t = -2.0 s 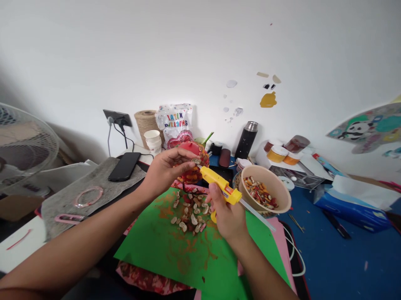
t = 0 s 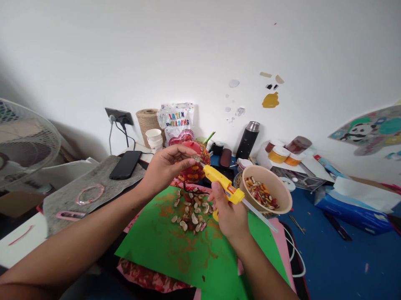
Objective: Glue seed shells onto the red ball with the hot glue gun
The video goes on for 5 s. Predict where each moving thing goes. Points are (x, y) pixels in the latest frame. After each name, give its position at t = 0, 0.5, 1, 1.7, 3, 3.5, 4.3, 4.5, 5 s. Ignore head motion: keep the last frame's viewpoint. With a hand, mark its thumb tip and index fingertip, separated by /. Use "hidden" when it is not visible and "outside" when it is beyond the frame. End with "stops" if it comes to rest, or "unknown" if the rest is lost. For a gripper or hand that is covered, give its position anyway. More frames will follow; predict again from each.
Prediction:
yellow hot glue gun: (222, 182) (218, 183) (227, 180) (228, 180) (235, 178) (233, 179) (228, 180) stops
small seed shell: (197, 158) (195, 156) (149, 119) hidden hidden hidden hidden hidden hidden
left hand: (199, 161)/(194, 156) (197, 156)/(192, 152) (146, 117)/(139, 116) (181, 145)/(179, 142) (195, 153)/(195, 154) (195, 153)/(195, 154) (190, 151)/(194, 154) stops
right hand: (215, 181)/(210, 201) (209, 183)/(208, 202) (220, 178)/(212, 196) (222, 177)/(212, 195) (228, 176)/(213, 191) (225, 178)/(211, 192) (221, 179)/(209, 193) (220, 179)/(207, 189) (218, 180)/(205, 190)

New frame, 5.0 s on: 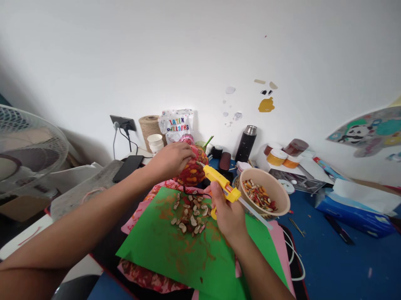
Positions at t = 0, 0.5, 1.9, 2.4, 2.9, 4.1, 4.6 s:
left hand: (189, 157)/(195, 159) (186, 146)/(186, 144) (185, 146)/(186, 148) (185, 146)/(188, 148) (179, 156)/(182, 157) (183, 158)/(184, 159) (180, 150)/(184, 151)
right hand: (213, 181)/(202, 191) (216, 181)/(206, 193) (219, 179)/(209, 191) (221, 178)/(210, 190) (219, 179)/(209, 191) stops

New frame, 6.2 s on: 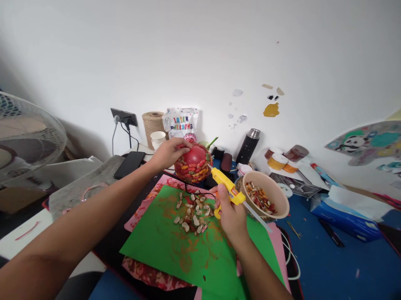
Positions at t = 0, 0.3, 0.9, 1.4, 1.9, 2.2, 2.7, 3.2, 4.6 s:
yellow hot glue gun: (228, 185) (229, 186) (238, 181) (233, 185) (235, 181) (233, 184) (233, 185) (235, 181) (232, 185)
small reddish seed shell: hidden hidden hidden hidden hidden hidden (185, 196) (209, 188) (216, 188)
left hand: (188, 149)/(190, 150) (187, 149)/(192, 149) (167, 147)/(169, 146) (169, 162)/(170, 165) (170, 181)/(172, 185) (173, 203)/(179, 205) (180, 197)/(179, 202) (211, 180)/(206, 194) (220, 186)/(214, 191)
right hand: (221, 185)/(211, 195) (222, 184)/(212, 194) (234, 179)/(220, 189) (227, 182)/(217, 193) (230, 178)/(219, 191) (227, 182)/(217, 193) (227, 183)/(216, 191) (225, 180)/(218, 190) (218, 183)/(218, 189)

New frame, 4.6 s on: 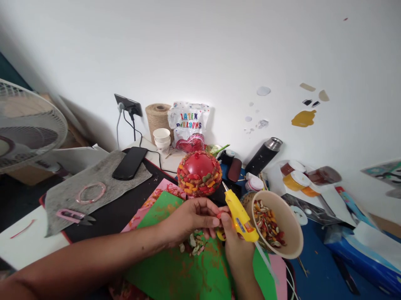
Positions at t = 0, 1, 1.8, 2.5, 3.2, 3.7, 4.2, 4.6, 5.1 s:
yellow hot glue gun: (239, 213) (250, 214) (253, 215) (262, 212) (235, 221) stops
small reddish seed shell: (220, 216) (225, 232) (222, 248) (217, 238) (207, 191) (205, 195) stops
left hand: (225, 223)/(217, 217) (224, 233)/(222, 226) (226, 259)/(225, 250) (213, 245)/(214, 235) (208, 197)/(205, 188) (210, 202)/(205, 193) stops
right hand: (223, 211)/(222, 211) (253, 218)/(223, 211) (258, 221)/(228, 208) (270, 218)/(235, 207) (234, 226)/(212, 228) (229, 225)/(210, 230) (228, 225)/(211, 233) stops

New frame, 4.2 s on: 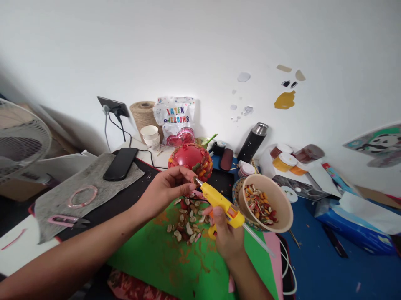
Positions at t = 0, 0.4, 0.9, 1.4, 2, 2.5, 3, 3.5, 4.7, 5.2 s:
yellow hot glue gun: (221, 203) (222, 203) (222, 203) (221, 203) (221, 203) (221, 202) (220, 202) (220, 202) (218, 202) (227, 196)
small reddish seed shell: (194, 182) (195, 182) (195, 182) (195, 180) (193, 180) (193, 178) (193, 178) (192, 177) (191, 175) (200, 191)
left hand: (198, 187)/(194, 181) (199, 187)/(194, 182) (199, 187)/(195, 182) (198, 186)/(194, 181) (197, 184)/(193, 179) (197, 184)/(193, 179) (196, 183)/(191, 178) (195, 181)/(190, 178) (193, 179)/(187, 173) (202, 195)/(198, 189)
right hand: (215, 206)/(203, 217) (215, 205)/(203, 216) (214, 205)/(203, 215) (215, 204)/(205, 217) (214, 204)/(205, 218) (213, 203)/(205, 217) (213, 203)/(206, 218) (213, 202)/(206, 217) (210, 203)/(204, 218) (218, 197)/(206, 201)

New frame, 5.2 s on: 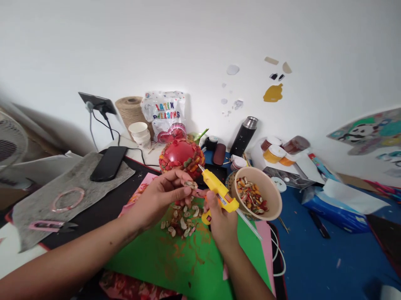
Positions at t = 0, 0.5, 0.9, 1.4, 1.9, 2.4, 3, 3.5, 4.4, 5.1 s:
yellow hot glue gun: (219, 189) (215, 192) (217, 193) (217, 191) (215, 191) (216, 191) (217, 190) (218, 194) (215, 197) (214, 197)
small reddish seed shell: (191, 185) (194, 188) (195, 190) (196, 188) (194, 189) (196, 188) (196, 190) (184, 172) (185, 174) (186, 175)
left hand: (193, 189)/(190, 183) (197, 192)/(194, 187) (198, 193)/(194, 191) (197, 194)/(195, 190) (191, 180)/(193, 189) (194, 186)/(193, 189) (194, 188)/(195, 186) (183, 172)/(187, 170) (186, 173)/(190, 171) (188, 176)/(192, 174)
right hand: (209, 190)/(199, 195) (199, 193)/(197, 192) (200, 191)/(198, 189) (200, 191)/(198, 194) (199, 190)/(196, 197) (199, 190)/(198, 196) (202, 189)/(199, 192) (208, 198)/(197, 201) (204, 199)/(196, 210) (205, 199)/(199, 212)

